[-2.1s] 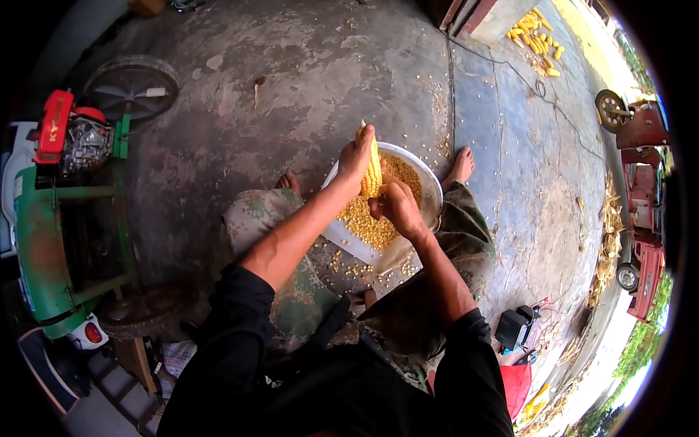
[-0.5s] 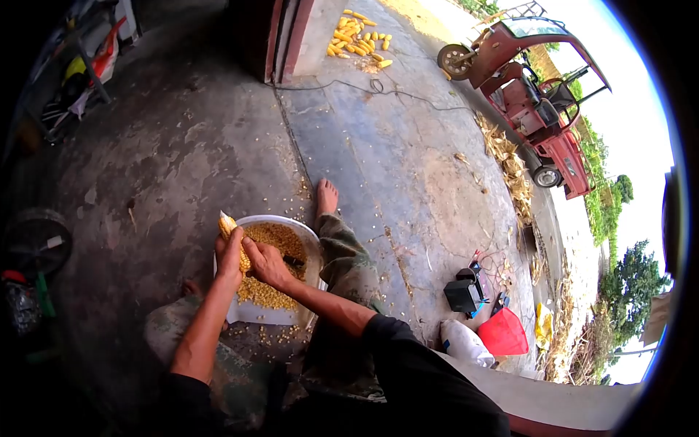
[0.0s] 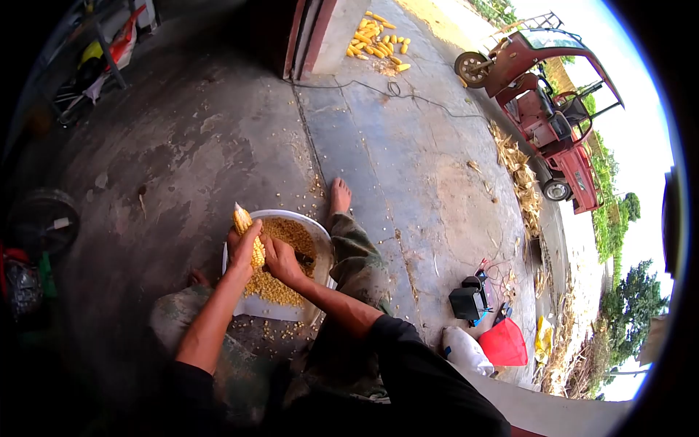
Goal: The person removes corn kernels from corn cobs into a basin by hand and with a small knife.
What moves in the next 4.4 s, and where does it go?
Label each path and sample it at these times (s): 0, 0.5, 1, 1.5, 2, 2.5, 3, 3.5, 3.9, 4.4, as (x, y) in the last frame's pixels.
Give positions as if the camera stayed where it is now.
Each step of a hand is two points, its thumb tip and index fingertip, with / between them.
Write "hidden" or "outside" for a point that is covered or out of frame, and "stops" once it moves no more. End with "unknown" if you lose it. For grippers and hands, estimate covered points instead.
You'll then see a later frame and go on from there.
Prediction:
yellow corn cob: (250, 237) (252, 238) (257, 242) (251, 239) (254, 247) stops
right hand: (264, 236)/(260, 245) (258, 235)/(254, 247) (265, 236)/(263, 243) (263, 235)/(259, 236) (273, 236)/(270, 232) (264, 234)/(265, 250) (262, 236)/(265, 247) (263, 236)/(262, 248) (269, 232)/(267, 252) (264, 237)/(258, 249)

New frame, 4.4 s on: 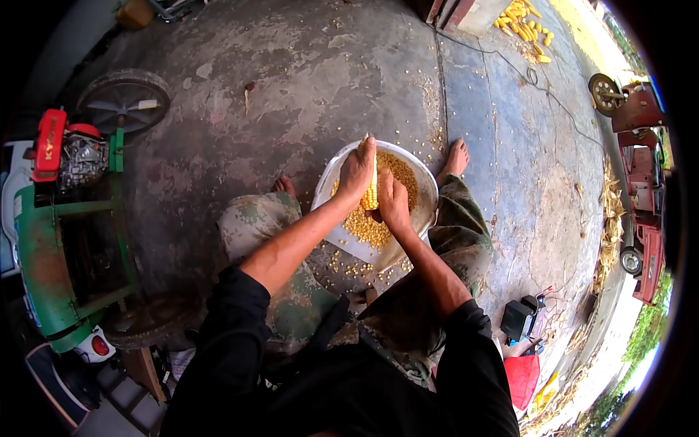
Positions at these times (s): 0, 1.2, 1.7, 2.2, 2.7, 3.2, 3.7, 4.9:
yellow corn cob: (370, 177) (365, 172) (365, 179) (370, 177) (372, 178) (359, 175) (337, 225) (357, 242)
left hand: (374, 139)/(370, 152) (360, 137)/(362, 155) (366, 145)/(353, 160) (368, 144)/(369, 163) (371, 146)/(377, 162) (348, 145)/(368, 159) (332, 210)/(346, 215) (367, 248)/(360, 230)
right hand: (386, 170)/(373, 179) (376, 175)/(367, 183) (377, 180)/(371, 202) (387, 176)/(370, 179) (398, 178)/(387, 176) (395, 189)/(385, 202) (351, 265)/(344, 267) (369, 236)/(358, 239)

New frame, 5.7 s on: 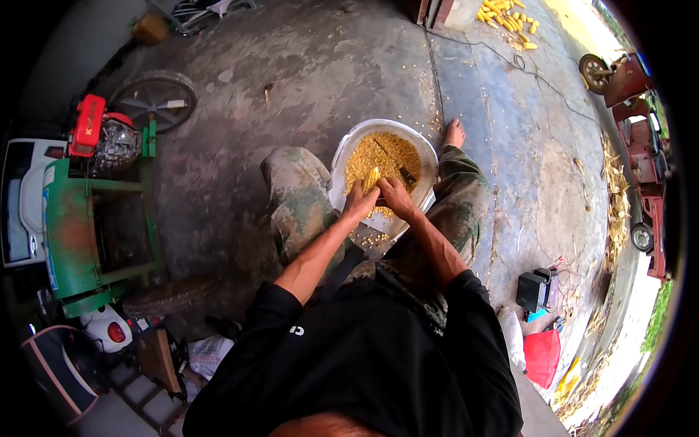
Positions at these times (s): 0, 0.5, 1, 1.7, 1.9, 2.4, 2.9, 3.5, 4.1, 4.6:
left hand: (377, 188)/(369, 183) (381, 190)/(367, 182) (384, 191)/(381, 181) (385, 187)/(384, 179) (381, 184)/(375, 177) (381, 188)/(371, 175) (380, 188)/(377, 180) (382, 183)/(379, 177) (359, 170)/(367, 177) (355, 168)/(366, 177)
right hand: (377, 183)/(375, 189) (376, 184)/(372, 183) (387, 168)/(381, 179) (385, 171)/(385, 170) (386, 166)/(381, 183) (382, 170)/(378, 182) (375, 179)/(371, 179) (382, 175)/(374, 175) (383, 169)/(380, 180) (365, 180)/(371, 194)

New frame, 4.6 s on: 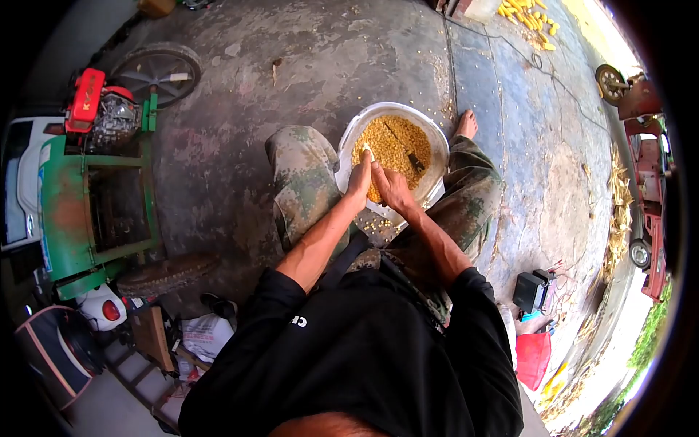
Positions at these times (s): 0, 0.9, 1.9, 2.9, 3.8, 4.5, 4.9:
right hand: (376, 165)/(379, 180) (379, 168)/(380, 183) (379, 172)/(380, 184) (381, 175)/(379, 186) (403, 156)/(398, 156) (377, 174)/(376, 188) (386, 168)/(379, 185)

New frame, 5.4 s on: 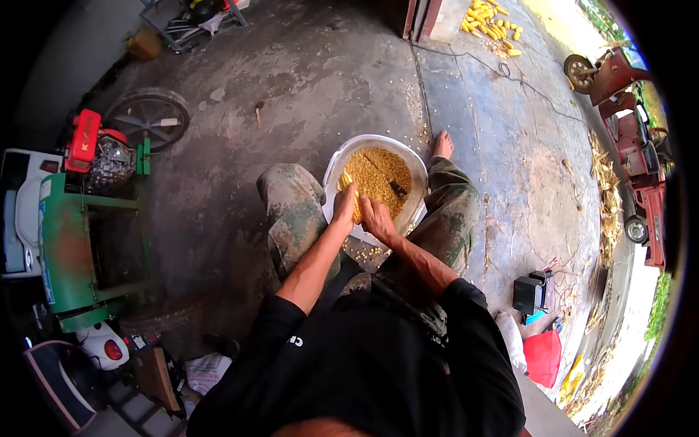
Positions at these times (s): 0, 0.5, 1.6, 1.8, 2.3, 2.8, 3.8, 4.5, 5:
yellow corn cob: (352, 197) (350, 196) (365, 205) (364, 207) (364, 207) (365, 209) (362, 208) (358, 206) (353, 206)
left hand: (353, 183)/(357, 188) (354, 182)/(356, 184) (370, 192)/(374, 198) (373, 195)/(373, 200) (371, 189)/(375, 199) (373, 193)/(373, 197) (375, 201)/(372, 195) (356, 182)/(360, 191) (355, 184)/(358, 189)
right hand: (363, 199)/(362, 210) (366, 191)/(366, 203) (374, 185)/(369, 190) (375, 184)/(368, 190) (379, 183)/(371, 189) (372, 184)/(368, 193) (371, 192)/(365, 190) (377, 185)/(369, 197) (363, 199)/(361, 213)

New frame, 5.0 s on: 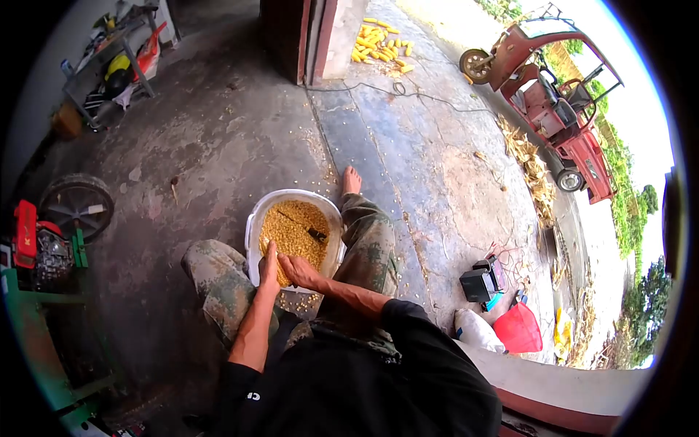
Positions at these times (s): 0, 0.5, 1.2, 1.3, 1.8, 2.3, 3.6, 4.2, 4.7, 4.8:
yellow corn cob: (274, 264) (277, 264) (277, 263) (276, 262) (277, 262) (275, 264) (276, 262) (277, 260) (283, 252) (284, 252)
left hand: (270, 243)/(277, 247) (267, 241)/(276, 245) (265, 239)/(278, 244) (263, 239)/(277, 243) (266, 239)/(279, 245) (264, 240)/(276, 249) (262, 241)/(273, 246) (264, 239)/(274, 246) (286, 246)/(289, 242) (290, 249)/(284, 239)
right hand: (280, 256)/(284, 269) (285, 253)/(284, 268) (287, 251)/(284, 273) (285, 252)/(284, 273) (284, 256)/(284, 265) (279, 256)/(283, 269) (283, 255)/(284, 272) (293, 244)/(285, 246) (294, 239)/(288, 250) (292, 242)/(287, 252)

